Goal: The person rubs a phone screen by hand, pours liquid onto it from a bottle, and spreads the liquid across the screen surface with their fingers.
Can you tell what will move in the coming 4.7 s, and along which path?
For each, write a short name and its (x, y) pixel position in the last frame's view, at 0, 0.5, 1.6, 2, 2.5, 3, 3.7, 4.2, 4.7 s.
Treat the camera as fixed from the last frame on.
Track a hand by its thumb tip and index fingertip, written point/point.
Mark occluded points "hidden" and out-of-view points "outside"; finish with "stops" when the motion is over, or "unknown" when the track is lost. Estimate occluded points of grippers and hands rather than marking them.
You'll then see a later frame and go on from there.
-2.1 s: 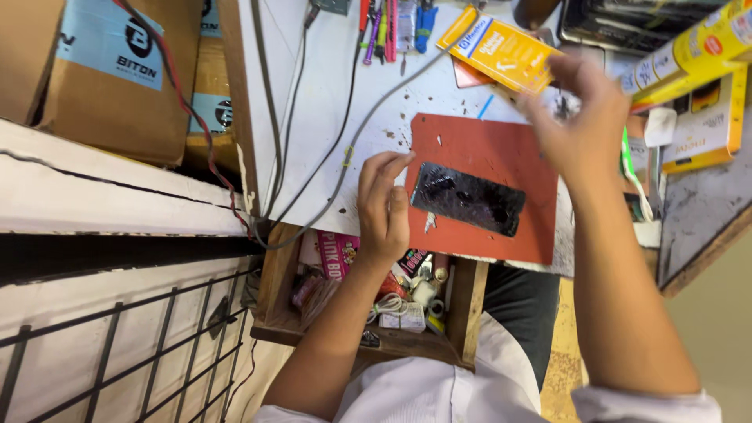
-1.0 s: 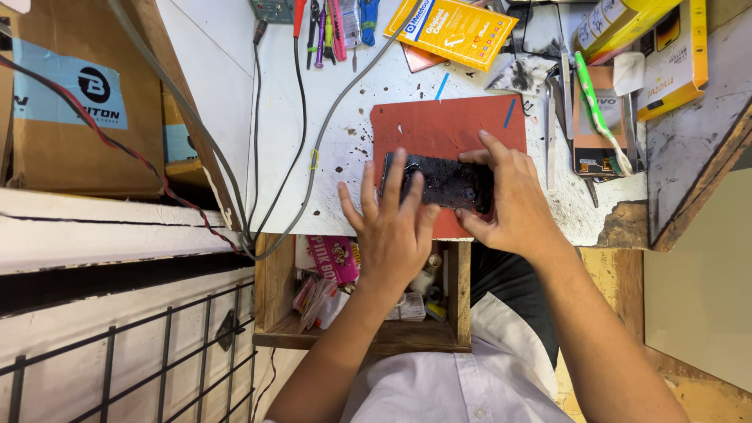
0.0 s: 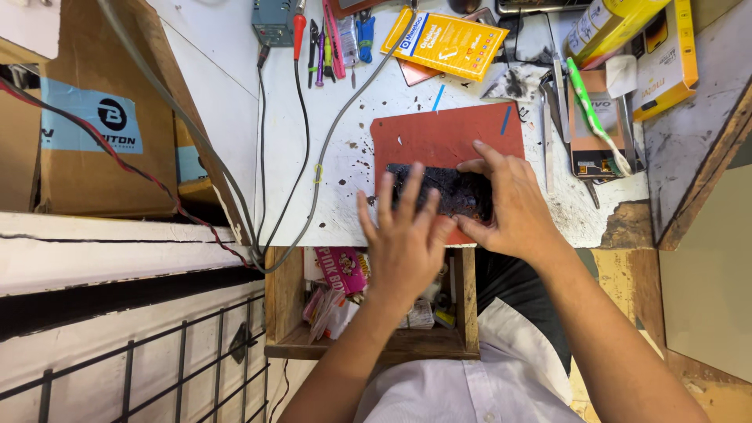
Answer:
left hand: (444, 213)/(429, 190) (424, 205)/(403, 181) (454, 223)/(441, 192) (470, 228)/(461, 204) (430, 223)/(416, 197) (415, 206)/(399, 184) (418, 212)/(409, 188) (424, 215)/(406, 184) (425, 213)/(403, 181)
right hand: (461, 222)/(478, 143) (460, 223)/(480, 144) (468, 227)/(484, 142) (475, 225)/(483, 143) (477, 223)/(485, 143) (472, 224)/(485, 144) (415, 83)/(439, 63) (408, 57)/(431, 31) (396, 76)/(424, 61)

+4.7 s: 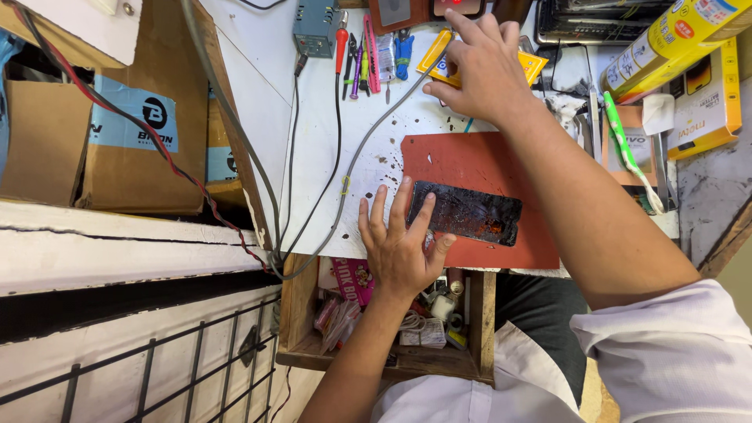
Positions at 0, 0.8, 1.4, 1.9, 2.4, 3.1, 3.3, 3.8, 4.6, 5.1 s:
left hand: (454, 234)/(431, 199) (452, 236)/(428, 199) (450, 236)/(433, 206) (498, 261)/(485, 221) (452, 226)/(434, 197) (466, 240)/(445, 201) (501, 258)/(491, 220) (440, 230)/(419, 198) (470, 252)/(440, 220) (470, 246)/(448, 216)
right hand: (430, 94)/(460, 81) (422, 77)/(447, 69) (473, 250)/(492, 176) (485, 252)/(504, 172) (488, 250)/(509, 171) (498, 253)/(513, 174) stops

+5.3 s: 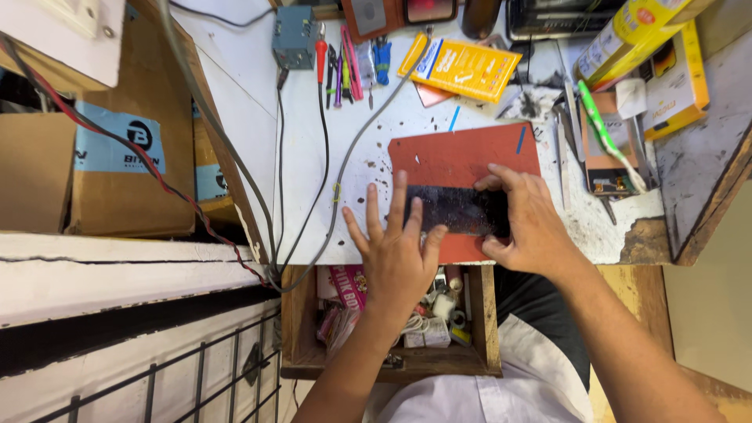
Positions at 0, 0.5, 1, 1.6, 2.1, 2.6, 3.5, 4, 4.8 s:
left hand: (441, 226)/(416, 205) (465, 255)/(446, 212) (447, 242)/(421, 208) (459, 244)/(435, 200) (448, 238)/(423, 203) (440, 241)/(421, 210) (448, 256)/(431, 216) (466, 259)/(437, 220) (460, 245)/(432, 212)
right hand: (488, 240)/(493, 165) (489, 240)/(492, 167) (471, 241)/(477, 169) (466, 241)/(469, 186) stops

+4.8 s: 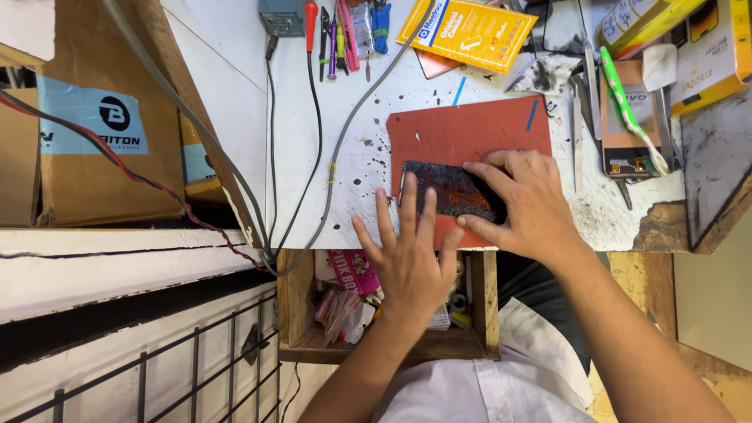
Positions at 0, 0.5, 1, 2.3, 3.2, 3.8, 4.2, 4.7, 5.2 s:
black phone screen panel: (455, 193) (455, 193) (456, 190) (454, 191) (456, 185) (446, 184) (438, 189) (446, 190) (448, 192)
left hand: (459, 228)/(431, 192) (467, 89)/(454, 75) (474, 24)/(443, 29) (451, 24)/(423, 47) (446, 216)/(423, 171) (451, 206)/(442, 172) (457, 224)/(428, 188) (451, 205)/(420, 169) (459, 209)/(424, 165)

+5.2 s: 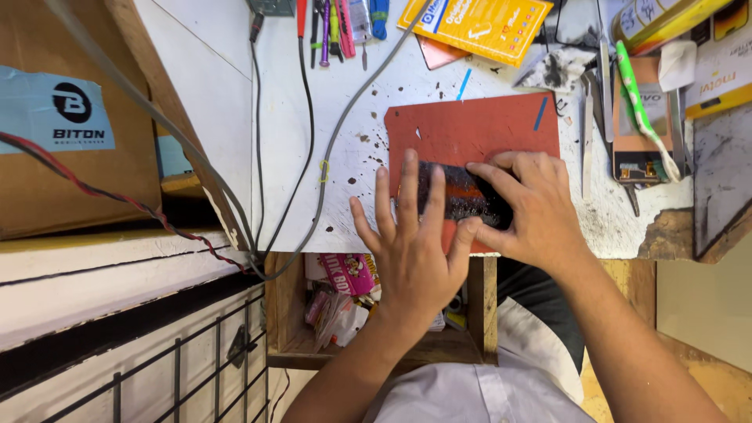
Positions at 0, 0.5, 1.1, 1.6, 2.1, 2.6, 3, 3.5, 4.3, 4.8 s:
black phone screen panel: (458, 196) (457, 196) (456, 195) (458, 196) (458, 196) (460, 196) (460, 198) (458, 193) (459, 195) (463, 180)
left hand: (472, 217)/(434, 168) (472, 219)/(440, 181) (471, 216)/(440, 174) (478, 218)/(450, 181) (475, 200)/(439, 163) (467, 193)/(433, 143) (475, 197)/(443, 147) (465, 206)/(434, 175) (443, 214)/(406, 172) (466, 231)/(449, 199)
right hand: (465, 228)/(474, 164) (469, 227)/(474, 165) (469, 226)/(474, 167) (468, 225)/(475, 166) (470, 225)/(474, 166) (466, 229)/(476, 166) (468, 226)/(474, 166) (463, 223)/(475, 164) (464, 228)/(477, 167) (451, 223)/(497, 162)

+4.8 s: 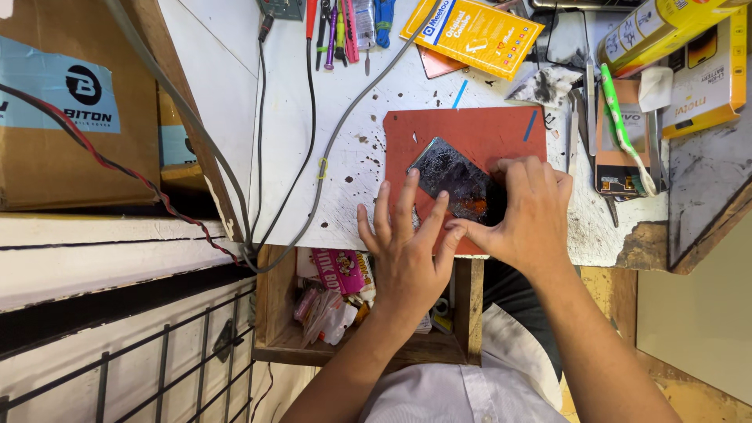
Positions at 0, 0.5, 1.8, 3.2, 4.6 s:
left hand: (461, 232)/(446, 202) (464, 221)/(440, 183) (468, 204)/(439, 162) (469, 207)/(447, 169) (480, 196)/(453, 136)
right hand: (447, 223)/(493, 168) (455, 220)/(481, 166) (457, 215)/(482, 167) (461, 216)/(482, 165) (460, 222)/(481, 167)

